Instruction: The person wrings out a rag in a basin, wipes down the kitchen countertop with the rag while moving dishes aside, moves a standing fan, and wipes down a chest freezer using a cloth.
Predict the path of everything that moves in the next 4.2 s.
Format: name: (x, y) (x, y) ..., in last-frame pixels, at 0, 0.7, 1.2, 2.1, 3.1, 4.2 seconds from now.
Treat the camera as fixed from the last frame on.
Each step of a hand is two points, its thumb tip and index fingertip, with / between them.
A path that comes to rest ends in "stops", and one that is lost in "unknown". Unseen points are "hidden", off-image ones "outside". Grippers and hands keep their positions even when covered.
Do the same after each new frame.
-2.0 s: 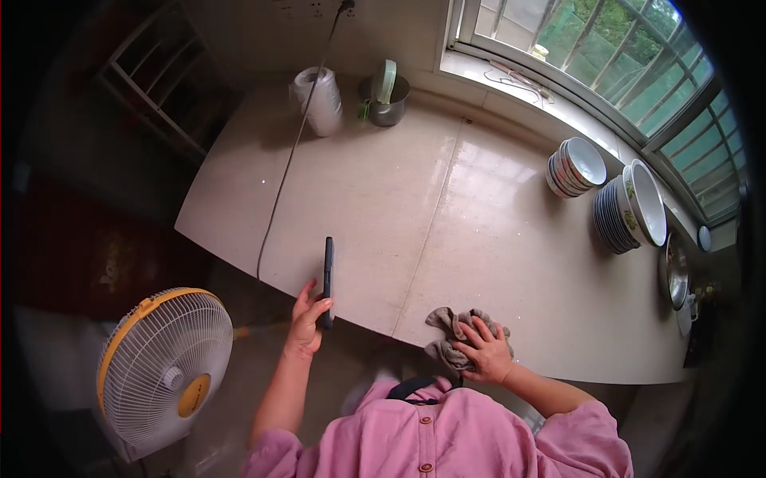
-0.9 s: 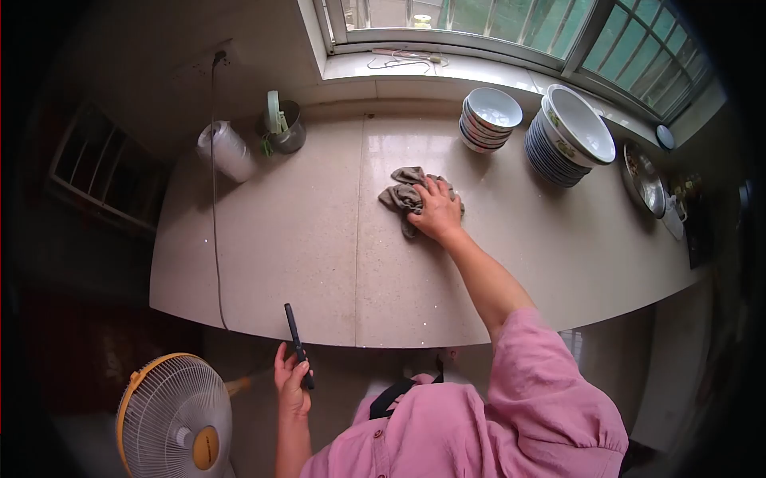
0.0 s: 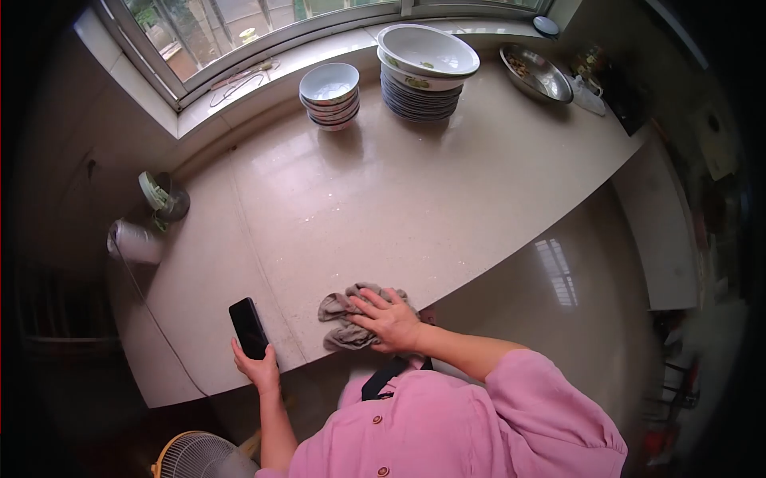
gray-brown rag: (359, 317) (292, 315) (253, 198) (206, 225) (209, 194) (160, 291)
black smartphone: (249, 329) (248, 371) (274, 352) (289, 294) (274, 297) (274, 297)
left hand: (267, 347)/(230, 337) (273, 387)/(235, 382) (296, 375)/(255, 359) (308, 317)/(271, 300) (164, 216)/(159, 216) (232, 386)/(218, 381)
right hand: (374, 346)/(353, 317) (301, 345)/(278, 319) (247, 210)/(250, 181) (204, 243)/(194, 222) (212, 202)/(200, 187) (162, 307)/(151, 288)

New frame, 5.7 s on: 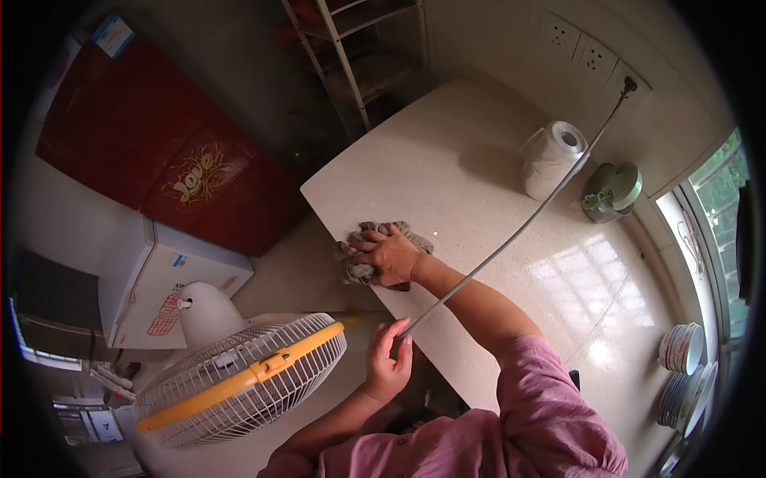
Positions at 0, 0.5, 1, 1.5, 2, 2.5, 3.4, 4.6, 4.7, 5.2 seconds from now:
gray-brown rag: (381, 253) (450, 339) (451, 366) (482, 395) (572, 464) (565, 473) outside hidden hidden hidden
black smartphone: (574, 380) (574, 380) (574, 380) (574, 392) (572, 371) (567, 405) (556, 416) outside hidden hidden
left hand: (408, 338)/(407, 320) (410, 329)/(410, 314) (527, 402)/(541, 373) (543, 405)/(577, 371) (543, 384)/(577, 349) (547, 411)/(577, 383) (558, 419)/(559, 391) outside outside unknown
right hand: (375, 280)/(352, 258) (423, 366)/(414, 338) (444, 379)/(449, 360) (462, 407)/(476, 387) (558, 469)/(582, 458) outside/(572, 468) outside unknown

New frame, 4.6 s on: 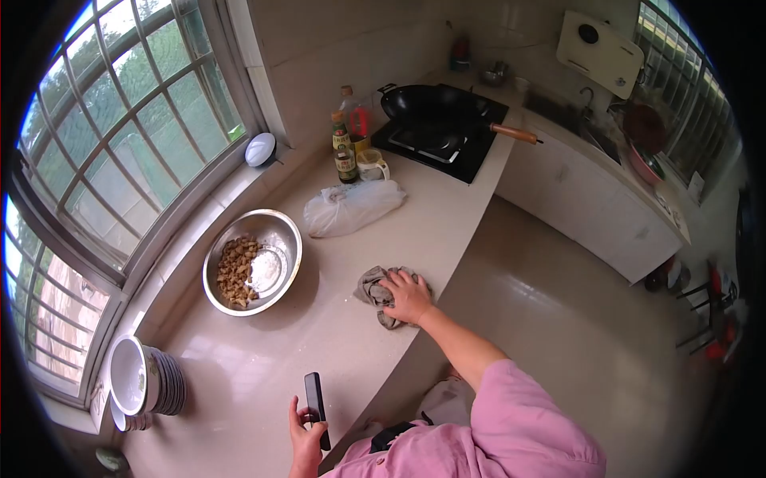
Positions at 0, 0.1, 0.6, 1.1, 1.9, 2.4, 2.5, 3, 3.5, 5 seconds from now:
gray-brown rag: (388, 294) (406, 273) (470, 190) (481, 185) (505, 182) (523, 146) (531, 135) (584, 110) (619, 133) (656, 165)
black smartphone: (316, 409) (336, 393) (430, 306) (441, 256) (435, 208) (446, 208) stops
white cloth with dark trim: hidden hidden hidden hidden hidden (661, 198) (661, 198) (661, 198) (661, 198) (674, 209)
left hand: (324, 426)/(294, 398) (345, 410)/(312, 385) (441, 318)/(405, 303) (451, 265)/(422, 252) (449, 216)/(421, 204) (494, 223)/(480, 202) (509, 229)/(497, 210) (536, 170)/(529, 163) (606, 133)/(601, 135) (672, 205)/(673, 212)
right hand: (386, 308)/(383, 281) (401, 290)/(398, 264) (460, 209)/(456, 190) (476, 209)/(469, 190) (500, 210)/(485, 202) (510, 165)/(503, 161) (519, 152)/(513, 148) (576, 111)/(576, 106) (606, 143)/(607, 128) (676, 200)/(676, 202)

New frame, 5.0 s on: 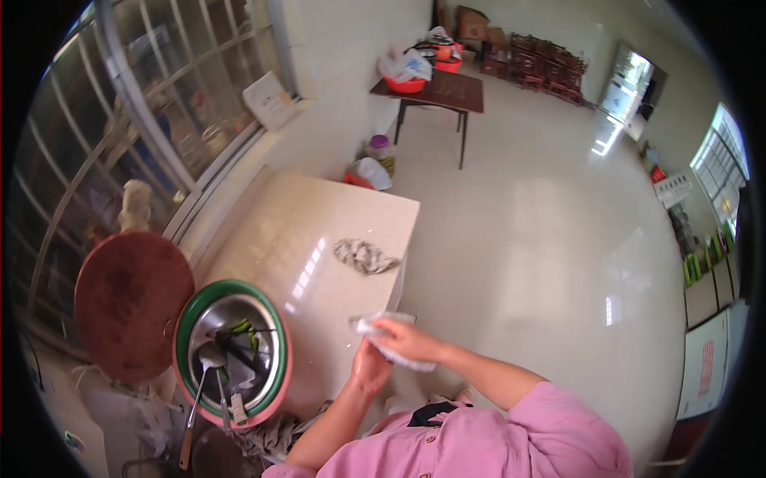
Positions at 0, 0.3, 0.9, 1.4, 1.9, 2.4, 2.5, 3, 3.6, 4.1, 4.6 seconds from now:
white cloth with dark trim: (393, 341) (480, 348) (623, 340) (675, 365) (686, 408) (695, 401) (699, 401) hidden hidden hidden hidden
left hand: (369, 331)/(386, 326) (492, 319)/(512, 328) (631, 338)/(628, 349) (686, 355)/(686, 369) (694, 394)/(688, 402) (699, 394)/(695, 402) (702, 392)/(698, 401) unknown
right hand: (375, 338)/(370, 327) (507, 313)/(485, 332) (646, 365)/(638, 359) (675, 370)/(678, 360) (686, 406)/(688, 396) (691, 408)/(691, 406) (696, 406)/(695, 405) unknown

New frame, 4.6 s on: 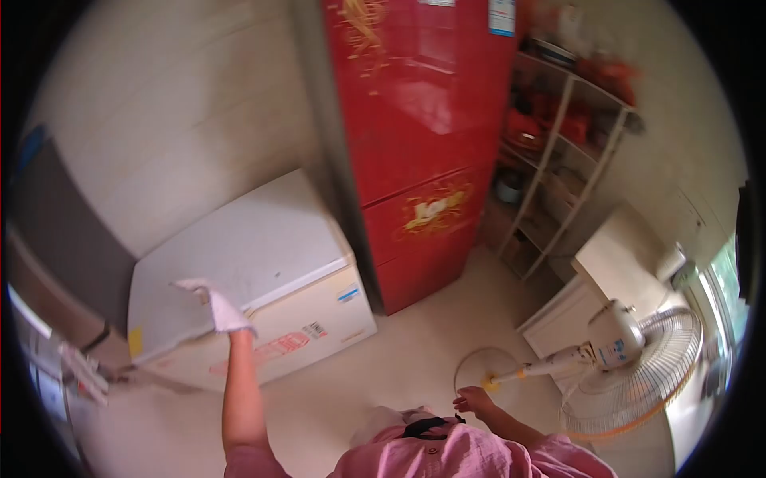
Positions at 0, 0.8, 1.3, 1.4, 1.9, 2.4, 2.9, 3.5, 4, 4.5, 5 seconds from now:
white cloth with dark trim: (221, 307) (281, 257) stops
white and yellow standing fan: (632, 370) (632, 370) (638, 378) (631, 387) (631, 423) (614, 435) (575, 466) (581, 433) (670, 425) (652, 429) (637, 436)
left hand: (201, 297)/(205, 277) (493, 345)/(501, 330) (575, 366)/(577, 356) (566, 364)/(570, 359) (583, 386)/(587, 381) (590, 400)/(596, 403) (581, 389)/(595, 373) (506, 370)/(503, 371) (565, 411)/(553, 388) (561, 460)/(545, 438) (552, 475)/(549, 460)
right hand: (460, 390)/(456, 392) (486, 409)/(482, 409) outside outside (450, 474)/(444, 473) outside outside (598, 474)/(592, 473) (634, 408)/(626, 407) (601, 383)/(587, 384) unknown

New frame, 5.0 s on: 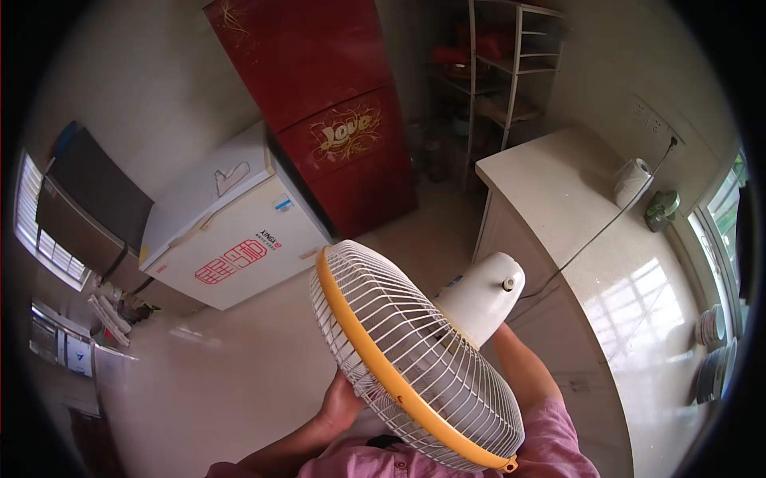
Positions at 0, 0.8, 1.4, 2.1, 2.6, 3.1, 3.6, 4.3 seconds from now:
white and yellow standing fan: (415, 353) (266, 335) hidden hidden (361, 341) (400, 333) (416, 358) (457, 382)
left hand: (340, 366)/(363, 358) (274, 375)/(267, 283) (241, 347)/(243, 254) (259, 420)/(259, 414) (264, 420)/(265, 414) (254, 394)/(257, 389) (255, 396)/(256, 391) (201, 301)/(203, 297)

